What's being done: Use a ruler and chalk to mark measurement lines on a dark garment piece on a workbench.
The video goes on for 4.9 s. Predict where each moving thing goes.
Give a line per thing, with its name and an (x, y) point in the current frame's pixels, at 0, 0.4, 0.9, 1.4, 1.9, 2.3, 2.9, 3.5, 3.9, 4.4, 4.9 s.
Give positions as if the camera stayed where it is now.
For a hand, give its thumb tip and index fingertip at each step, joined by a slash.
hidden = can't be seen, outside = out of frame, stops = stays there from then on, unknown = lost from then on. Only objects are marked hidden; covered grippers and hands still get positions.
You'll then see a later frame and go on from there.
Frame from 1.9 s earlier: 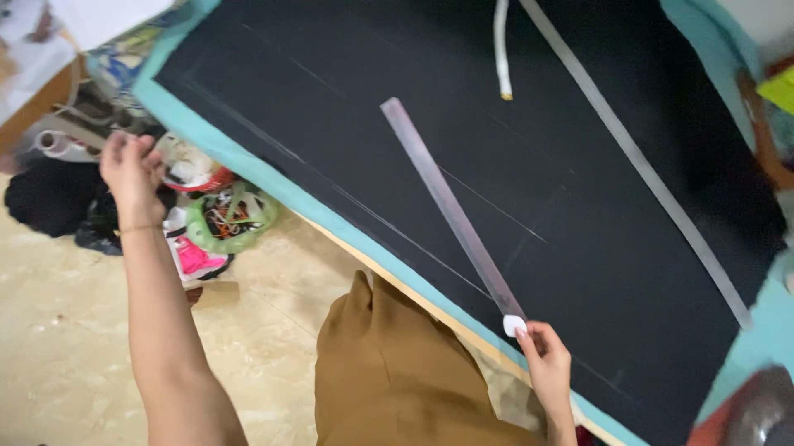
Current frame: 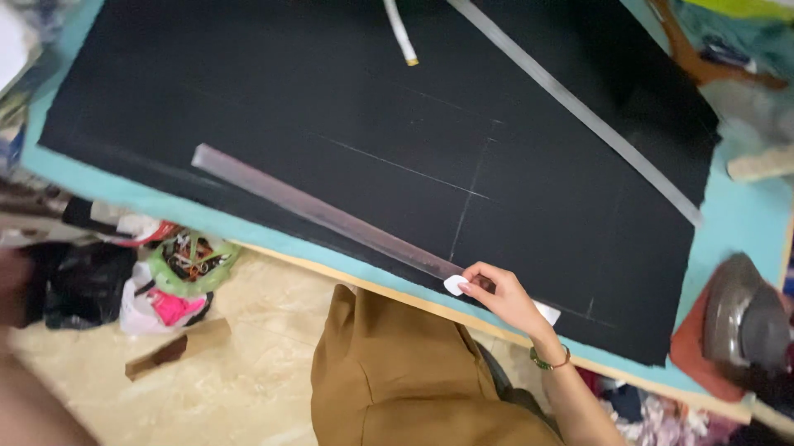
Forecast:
short metal ruler: (378, 240) (384, 274) (423, 280) (439, 276) (429, 275) (420, 273) (427, 277) (397, 280) (371, 265) (404, 248) (472, 266)
white tailor's chalk: (455, 285) (476, 307) (620, 274) (598, 296) (596, 297) (594, 297) (519, 292) (422, 310) (398, 305) (411, 284) (462, 283)
left hand: outside/(18, 262) (318, 252)/(332, 238) (364, 271)/(376, 265) (378, 267)/(375, 255) (383, 270)/(376, 253) (383, 270)/(375, 253) (386, 266)/(378, 255) (333, 262)/(334, 253) (312, 233)/(316, 226) (62, 117)/(94, 128) unknown
right hand: (460, 286)/(462, 287) (483, 309)/(480, 308) (625, 280)/(626, 281) (607, 302)/(614, 299) (607, 302)/(611, 298) (606, 301)/(609, 297) (525, 297)/(530, 297) (425, 317)/(434, 313) (401, 315)/(406, 315) (411, 292)/(417, 292) (455, 292)/(457, 292)

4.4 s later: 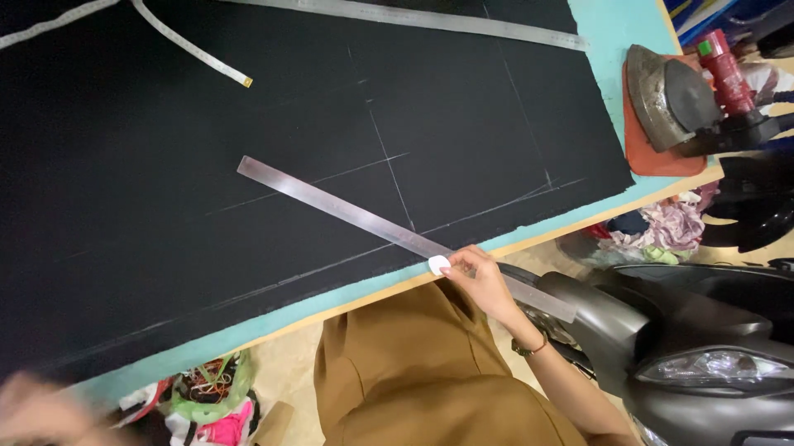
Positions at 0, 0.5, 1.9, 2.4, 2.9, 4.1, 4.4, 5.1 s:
short metal ruler: (409, 240) (471, 211) (557, 179) (536, 220) (540, 213) (461, 209) (457, 223) (456, 229)
white tailor's chalk: (438, 264) (474, 230) (568, 196) (553, 248) (547, 235) (555, 206) (544, 200) (557, 154)
right hand: (443, 270)/(447, 266) (474, 242)/(475, 240) (569, 204)/(566, 202) (555, 254)/(551, 254) (551, 242)/(548, 243) (558, 214)/(561, 215) (546, 207)/(550, 206) (565, 159)/(569, 157)

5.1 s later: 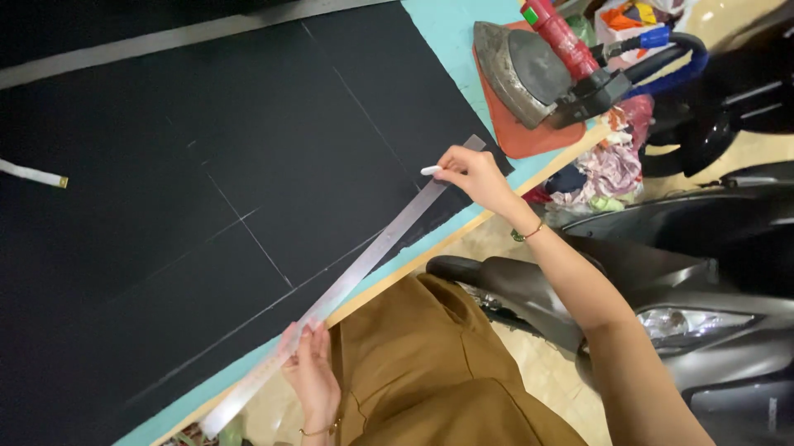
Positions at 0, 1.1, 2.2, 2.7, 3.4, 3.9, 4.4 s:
short metal ruler: (351, 278) (348, 280) (349, 311) (396, 258) (446, 234) (433, 231) (427, 235)
white tailor's chalk: (431, 170) (420, 191) (359, 327) (418, 286) (446, 246) (436, 250) (448, 207)
left hand: (305, 333)/(297, 322) (316, 320)/(295, 315) (295, 336)/(282, 320) (331, 275)/(326, 255) (369, 186)/(358, 151) (370, 177)/(365, 148) (365, 184)/(362, 161)
right hand: (439, 174)/(444, 169) (426, 187)/(433, 182) (365, 332)/(368, 317) (424, 298)/(424, 291) (448, 253)/(450, 253) (440, 258)/(441, 258) (450, 216)/(455, 214)

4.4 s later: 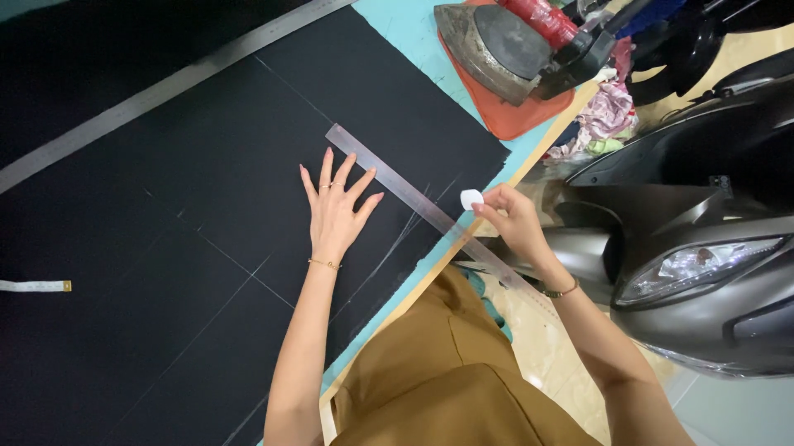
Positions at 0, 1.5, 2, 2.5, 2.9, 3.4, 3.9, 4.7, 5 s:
short metal ruler: (457, 233) (458, 235) (455, 231) (458, 230) (460, 227) (450, 221) stops
white tailor's chalk: (471, 199) (411, 149) (375, 130) (405, 127) stops
left hand: (383, 197)/(374, 174) (384, 199)/(380, 178) (384, 197)/(378, 174) (385, 196)/(380, 173) (386, 196)/(379, 171) (383, 190)/(364, 157) (383, 189)/(358, 153) (383, 190)/(364, 156) (383, 191)/(368, 158)
right hand: (476, 209)/(479, 204) (415, 150)/(415, 144) (379, 131)/(380, 126) (410, 126)/(412, 123) stops

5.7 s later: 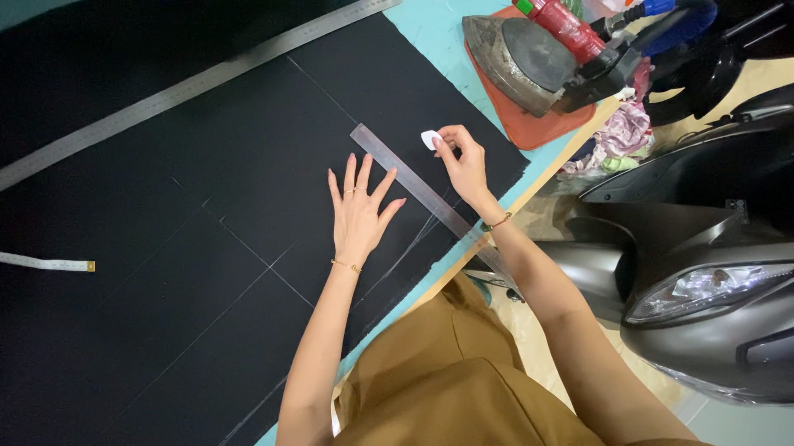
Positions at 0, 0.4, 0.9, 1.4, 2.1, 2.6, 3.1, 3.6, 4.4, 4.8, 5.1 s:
short metal ruler: (473, 238) (472, 238) (473, 238) (473, 237) (469, 234) (470, 233) (466, 241) (467, 241) (463, 230) (371, 193) (306, 182)
white tailor's chalk: (431, 140) (430, 140) (429, 140) (429, 140) (430, 140) (429, 139) (359, 122) (412, 181) (481, 258) (372, 192) (305, 164)
left hand: (405, 202)/(395, 171) (406, 203)/(394, 170) (405, 202)/(393, 169) (405, 202)/(393, 169) (404, 200)/(387, 165) (404, 200)/(386, 165) (402, 191)/(386, 168) (405, 190)/(388, 166) (394, 187)/(375, 162) (290, 237)/(261, 225) (261, 253)/(228, 248)
right hand: (434, 139)/(437, 136) (434, 139)/(437, 135) (434, 139)/(436, 135) (433, 139)/(436, 136) (435, 140)/(437, 136) (433, 138)/(435, 136) (366, 123)/(366, 118) (380, 106)/(380, 108) (487, 254)/(486, 262) (379, 190)/(383, 188) (310, 161)/(315, 158)

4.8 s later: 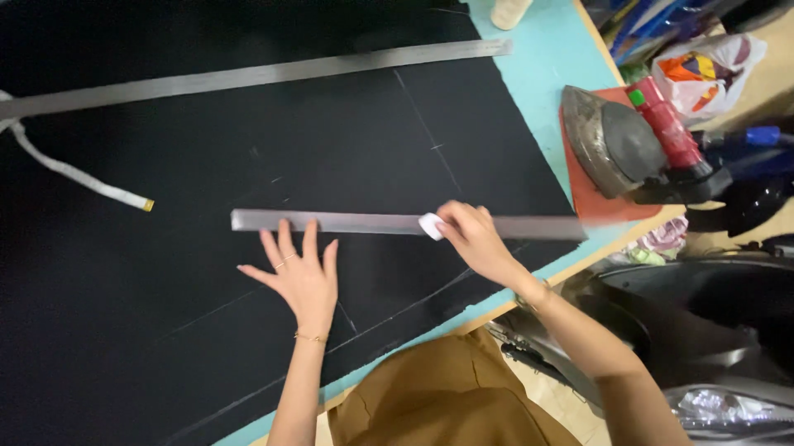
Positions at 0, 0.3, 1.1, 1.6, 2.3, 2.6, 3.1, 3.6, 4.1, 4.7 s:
short metal ruler: (428, 225) (368, 196) (366, 192) (364, 191) (365, 190) (355, 189) (356, 189) (355, 186) (357, 192) (354, 200)
white tailor's chalk: (431, 225) (374, 180) (477, 162) (475, 158) (474, 158) (426, 158) (309, 205) (307, 195) (280, 208) (490, 152)
left hand: (336, 244)/(312, 224) (300, 249)/(270, 235) (303, 244)/(275, 227) (303, 242)/(275, 226) (299, 228)/(275, 222) (320, 227)/(299, 219) (366, 240)/(330, 207) (364, 234)/(331, 205) (364, 236)/(331, 207) (356, 233)/(327, 207)
right hand: (438, 226)/(442, 225) (380, 179)/(386, 177) (483, 162)/(484, 161) (480, 159)/(481, 156) (478, 158)/(480, 156) (434, 159)/(439, 155) (313, 203)/(314, 199) (307, 191)/(308, 187) (282, 208)/(286, 203) (494, 158)/(498, 154)

